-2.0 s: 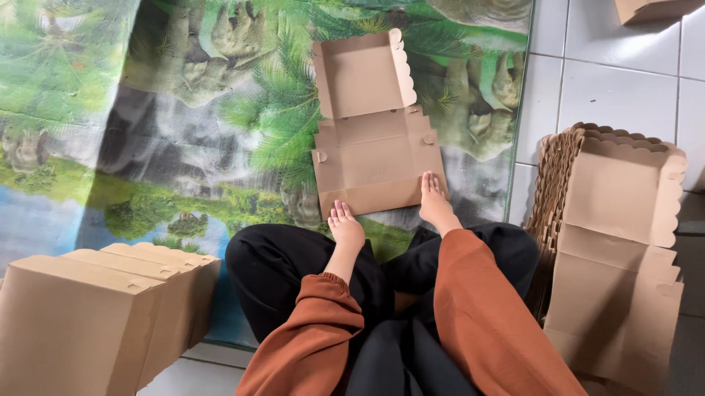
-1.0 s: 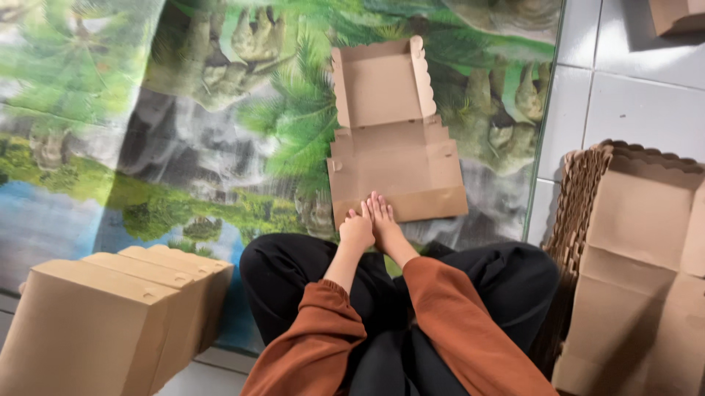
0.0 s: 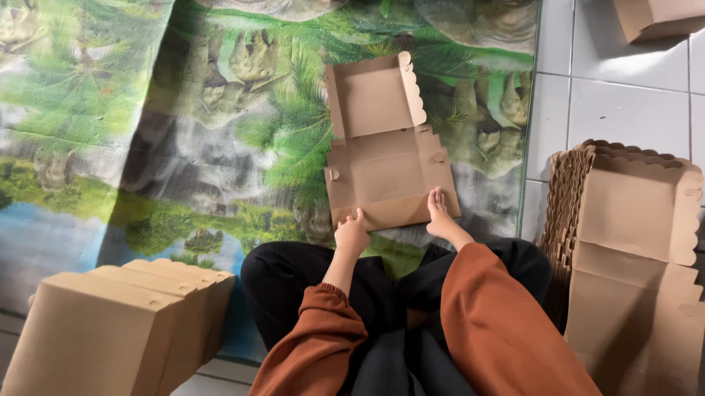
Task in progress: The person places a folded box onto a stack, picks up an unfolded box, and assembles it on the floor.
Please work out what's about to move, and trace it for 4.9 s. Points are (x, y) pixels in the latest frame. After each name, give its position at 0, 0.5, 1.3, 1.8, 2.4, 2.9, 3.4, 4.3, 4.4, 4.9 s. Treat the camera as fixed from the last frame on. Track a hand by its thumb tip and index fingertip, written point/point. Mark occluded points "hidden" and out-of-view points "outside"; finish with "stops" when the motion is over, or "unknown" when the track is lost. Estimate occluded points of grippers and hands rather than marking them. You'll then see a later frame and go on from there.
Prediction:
brown cardboard box blank with scalloped lid: (383, 144) (388, 145) (371, 145) (360, 184) stops
left hand: (361, 234)/(359, 210) (347, 228)/(344, 218) (409, 260)/(409, 248) (371, 239)/(378, 224) (374, 244)/(377, 217) (383, 240)/(386, 215) stops
right hand: (434, 228)/(433, 191) (408, 238)/(409, 231) (417, 237)/(436, 211) (462, 197)/(470, 181) (410, 248)/(397, 231) (410, 237)/(392, 207) stops

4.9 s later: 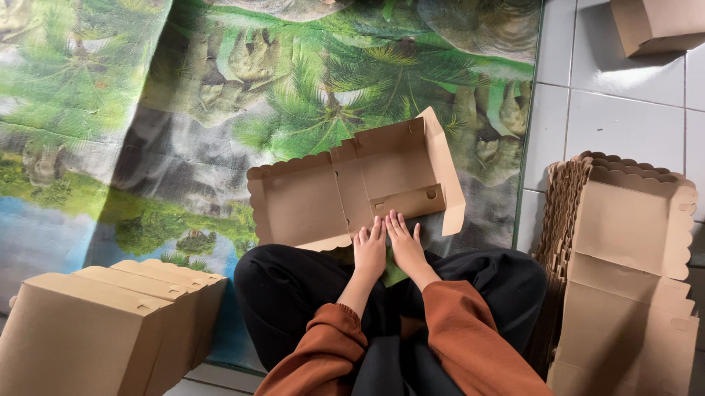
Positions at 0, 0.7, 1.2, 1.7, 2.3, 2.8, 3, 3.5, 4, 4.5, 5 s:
right hand: (403, 247)/(386, 217) (408, 243)/(391, 214) (408, 240)/(395, 210) (426, 232)/(420, 201) (427, 234)/(420, 203) (427, 235)/(421, 202) (427, 234)/(421, 203) (427, 235)/(422, 202) (431, 232)/(431, 200) (430, 232)/(431, 199) (414, 235)/(399, 204)

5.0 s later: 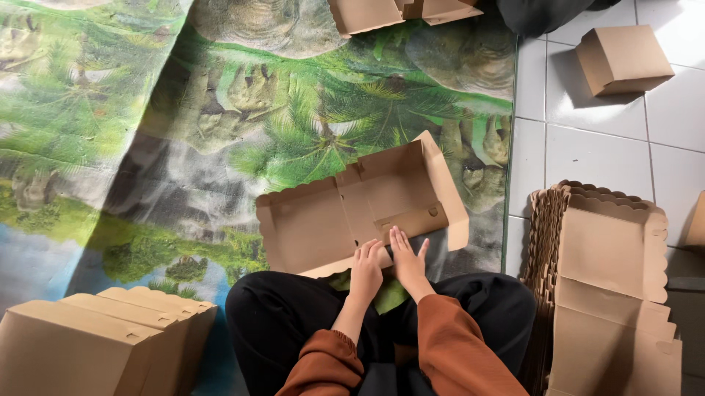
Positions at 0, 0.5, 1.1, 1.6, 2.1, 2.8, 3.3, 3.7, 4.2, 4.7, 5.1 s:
brown cardboard box blank with scalloped lid: (359, 211) (383, 209) (382, 208) (382, 208) (382, 208) (383, 207) (392, 198) (393, 197) (394, 194) stops
left hand: (371, 265)/(382, 243) (365, 269)/(371, 250) (368, 271)/(378, 246) (370, 271)/(381, 249) (373, 271)/(382, 249) (371, 274)/(382, 248) (379, 276)/(389, 250) (377, 280)/(390, 250) (366, 269)/(366, 267) (365, 266)/(358, 253) (374, 279)/(380, 250)
right hand: (406, 260)/(391, 230) (406, 269)/(411, 260) (398, 275)/(384, 244) (397, 272)/(383, 244) (397, 272)/(382, 255) (403, 271)/(387, 251) (416, 262)/(405, 240) (425, 252)/(422, 229) (421, 268)/(419, 242) (398, 275)/(383, 246) (398, 268)/(382, 241)

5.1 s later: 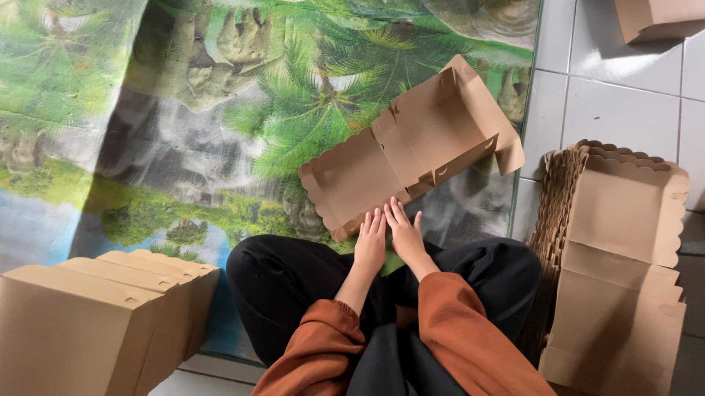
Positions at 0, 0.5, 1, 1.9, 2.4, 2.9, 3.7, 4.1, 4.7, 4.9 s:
right hand: (401, 233)/(386, 205) (406, 232)/(399, 198) (405, 232)/(399, 199) (402, 232)/(394, 208) (399, 234)/(391, 212) (398, 233)/(391, 213) (401, 239)/(392, 213) (387, 253)/(364, 224) (411, 227)/(393, 201) (411, 223)/(398, 196)

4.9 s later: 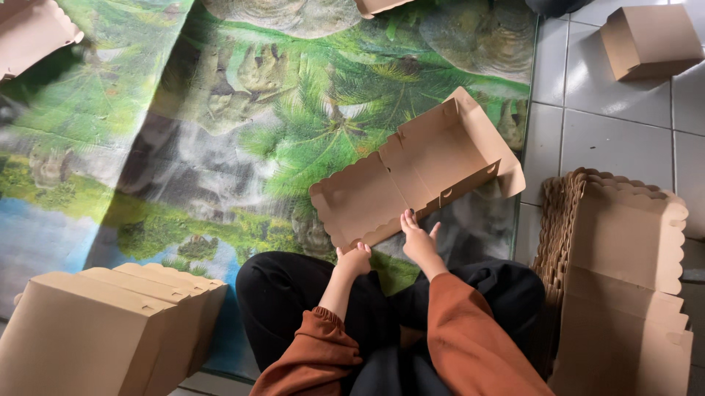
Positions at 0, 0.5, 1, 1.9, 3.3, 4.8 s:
brown cardboard box blank with scalloped lid: (408, 177) (409, 178) (407, 179) (409, 178) (373, 165) (373, 164)
left hand: (362, 263)/(367, 247) (364, 261)/(367, 245) (361, 255)/(364, 242) (363, 270)/(367, 269) (385, 260)/(381, 259) (387, 259)/(378, 253)
right hand: (414, 242)/(402, 216) (386, 268)/(379, 242) (397, 263)/(387, 242) (387, 252)/(395, 235) (397, 264)/(390, 258) (394, 270)/(392, 261)

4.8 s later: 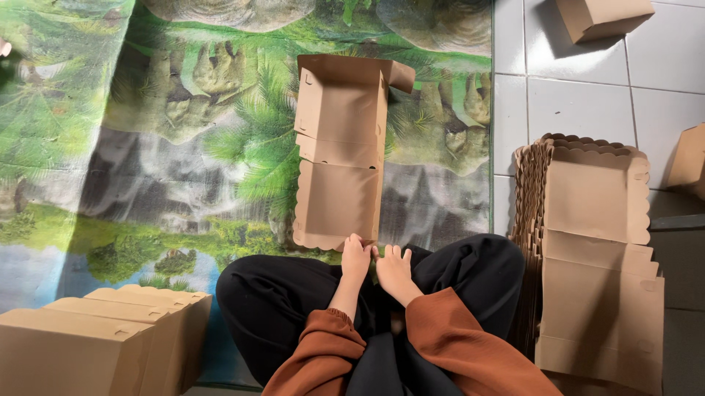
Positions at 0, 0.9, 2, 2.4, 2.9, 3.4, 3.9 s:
left hand: (370, 247)/(360, 242) (369, 246)/(360, 241) (369, 245)/(360, 241) (370, 246)/(357, 241) (371, 242)/(361, 239) (333, 236)/(307, 224) (342, 255)/(329, 225)
right hand: (376, 257)/(374, 248) (373, 255)/(376, 254) (375, 255)/(375, 251) (375, 255)/(375, 251) (380, 255)/(374, 243) (402, 247)/(390, 229) (401, 246)/(391, 227)

